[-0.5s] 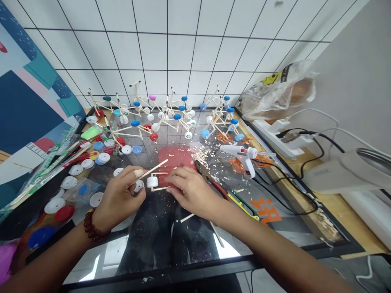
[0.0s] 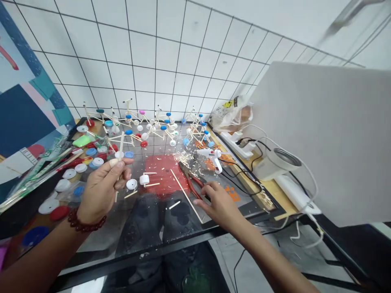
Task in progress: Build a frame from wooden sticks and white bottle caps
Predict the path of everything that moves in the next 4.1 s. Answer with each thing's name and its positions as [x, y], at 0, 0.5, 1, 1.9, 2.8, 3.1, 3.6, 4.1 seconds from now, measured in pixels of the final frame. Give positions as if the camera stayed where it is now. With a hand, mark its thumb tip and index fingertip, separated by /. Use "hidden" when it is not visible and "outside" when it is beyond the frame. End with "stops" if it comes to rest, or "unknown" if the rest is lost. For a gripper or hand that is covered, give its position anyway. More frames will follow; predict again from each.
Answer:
red-handled pliers: [192, 181] [194, 175] [184, 185] [230, 168] [172, 204] [185, 202] [177, 210] [191, 201]
long wooden stick: [120, 163] [129, 190] [134, 195] [123, 188] [144, 215] [149, 231] [144, 248] [145, 222]
left hand: [125, 163]/[132, 162] [140, 177]/[145, 171] [149, 188]/[150, 187] [143, 187]/[137, 198] [163, 211]/[165, 206] [166, 229]/[173, 221] [166, 236]/[165, 240] [159, 199]/[163, 207]
right hand: [196, 200]/[201, 197] [201, 185]/[200, 193] [179, 205]/[185, 212] [226, 187]/[225, 188] [168, 249]/[168, 214] [169, 259]/[174, 245] [169, 282]/[178, 267] [209, 275]/[205, 256]

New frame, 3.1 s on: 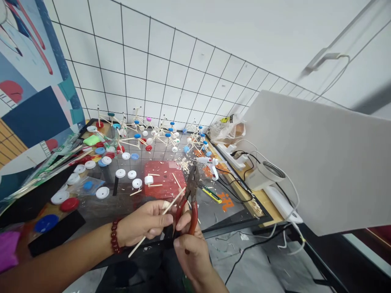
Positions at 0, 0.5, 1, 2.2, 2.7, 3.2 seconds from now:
red-handled pliers: [190, 198] [183, 204] [195, 198] [178, 210] [180, 215] [181, 214]
long wooden stick: [159, 220] [156, 232] [154, 213] [151, 210] [155, 218] [157, 219]
left hand: [175, 217]/[179, 215] [177, 222]/[173, 229] [167, 194]/[170, 202] [167, 196]/[166, 208] [170, 204]/[169, 217] [173, 205]/[172, 217]
right hand: [176, 245]/[181, 233] [176, 263]/[184, 250] [210, 259]/[207, 241] [203, 254]/[193, 246] [208, 259]/[199, 249] [199, 242]/[190, 219]

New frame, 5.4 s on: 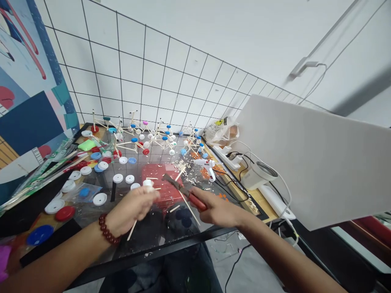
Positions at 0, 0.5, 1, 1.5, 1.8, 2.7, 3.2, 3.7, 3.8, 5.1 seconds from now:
red-handled pliers: hidden [175, 223] [192, 185] [175, 182] [176, 183] [181, 200] [175, 208] [173, 191] [177, 187] [181, 204]
long wooden stick: [137, 218] [139, 217] [149, 223] [153, 223] [153, 226] [167, 188] [148, 178] [152, 181] [152, 180] [164, 192]
left hand: [164, 194]/[157, 201] [164, 194]/[160, 204] [167, 195]/[170, 206] [169, 207]/[174, 216] [170, 210]/[175, 220] [165, 194]/[169, 201] [159, 190]/[161, 189] [161, 191]/[164, 193] [161, 190]/[163, 193] [170, 203]/[168, 211]

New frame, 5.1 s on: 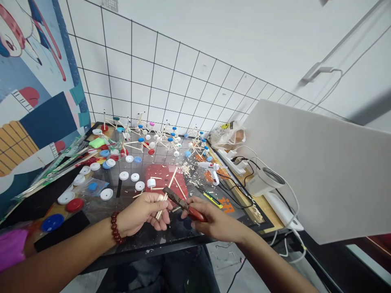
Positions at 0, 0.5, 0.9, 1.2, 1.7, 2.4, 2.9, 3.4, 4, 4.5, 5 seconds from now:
red-handled pliers: [183, 204] [181, 207] [181, 208] [181, 208] [178, 205] [172, 195] [168, 193] [178, 181] [185, 181] stops
long wooden stick: [167, 191] [167, 196] [167, 196] [169, 196] [169, 189] [166, 177] [172, 169] [178, 162] hidden hidden hidden
pair of short wooden sticks: hidden hidden hidden hidden hidden hidden [159, 181] [153, 183] [158, 191] [160, 195] [163, 203]
left hand: [173, 202]/[171, 210] [173, 205]/[171, 213] [172, 204]/[172, 211] [172, 204]/[171, 212] [169, 198]/[168, 208] [166, 191]/[160, 201] [163, 183]/[157, 196] [156, 175]/[159, 186] [163, 188]/[164, 187] [166, 193]/[168, 194] [171, 199]/[169, 203]
right hand: [194, 226]/[183, 220] [195, 226]/[182, 224] [194, 225]/[189, 224] [195, 227]/[182, 212] [192, 225]/[186, 216] [183, 212]/[178, 201] [178, 208]/[174, 194] [184, 200]/[182, 191] [184, 191]/[191, 184] [184, 191]/[192, 186] [185, 190]/[188, 183]

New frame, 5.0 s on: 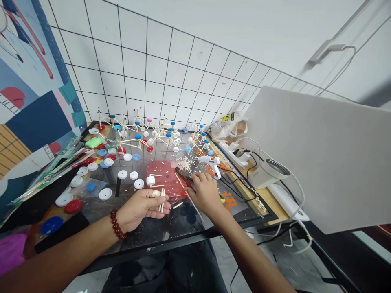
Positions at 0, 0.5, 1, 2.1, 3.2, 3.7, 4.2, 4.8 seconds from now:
red-handled pliers: [186, 177] [192, 182] [192, 182] [191, 170] [233, 157] [198, 167] [184, 171] [181, 180]
pair of short wooden sticks: [162, 200] [165, 206] [164, 206] [157, 177] hidden [159, 161] [162, 181] [161, 182]
left hand: [170, 196]/[169, 200] [172, 201]/[172, 208] [174, 202]/[172, 208] [167, 177]/[166, 178] [159, 155]/[159, 160] [160, 162]/[163, 170] [170, 178]/[171, 185] [168, 182]/[167, 187]
right hand: [185, 186]/[189, 179] [170, 198]/[162, 193] [166, 197]/[166, 198] [199, 183]/[198, 196] [236, 194]/[232, 208] [198, 190]/[195, 191] [184, 201]/[178, 198] [181, 212]/[179, 214]

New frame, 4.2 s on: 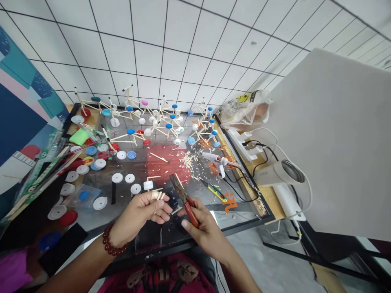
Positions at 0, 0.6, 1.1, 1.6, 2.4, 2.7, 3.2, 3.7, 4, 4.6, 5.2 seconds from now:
red-handled pliers: [185, 200] [179, 215] [199, 191] [199, 190] [212, 189] stops
pair of short wooden sticks: [159, 198] [158, 197] [152, 207] [155, 213] stops
white bottle cap wheel with attached sticks: [148, 185] [148, 185] [148, 185] [148, 185] [150, 185] [150, 184] [152, 183] [154, 185] [153, 178] [158, 180] [151, 176]
left hand: [167, 201]/[169, 200] [165, 201]/[165, 200] [154, 209]/[157, 211] [151, 209]/[152, 198] [152, 182]/[148, 175] [154, 181]/[150, 172] [154, 179]/[149, 169] [157, 182]/[155, 174] [151, 173]/[152, 170] [160, 180]/[159, 176] [154, 177]/[147, 164]
right hand: [182, 221]/[177, 216] [179, 235]/[177, 234] [199, 205]/[201, 200] [198, 205]/[203, 196] [159, 192]/[158, 189] [161, 189]/[159, 189] [165, 178]/[166, 169] [168, 177]/[165, 172] [168, 182]/[165, 171] [166, 179]/[168, 182] [172, 175]/[171, 167]

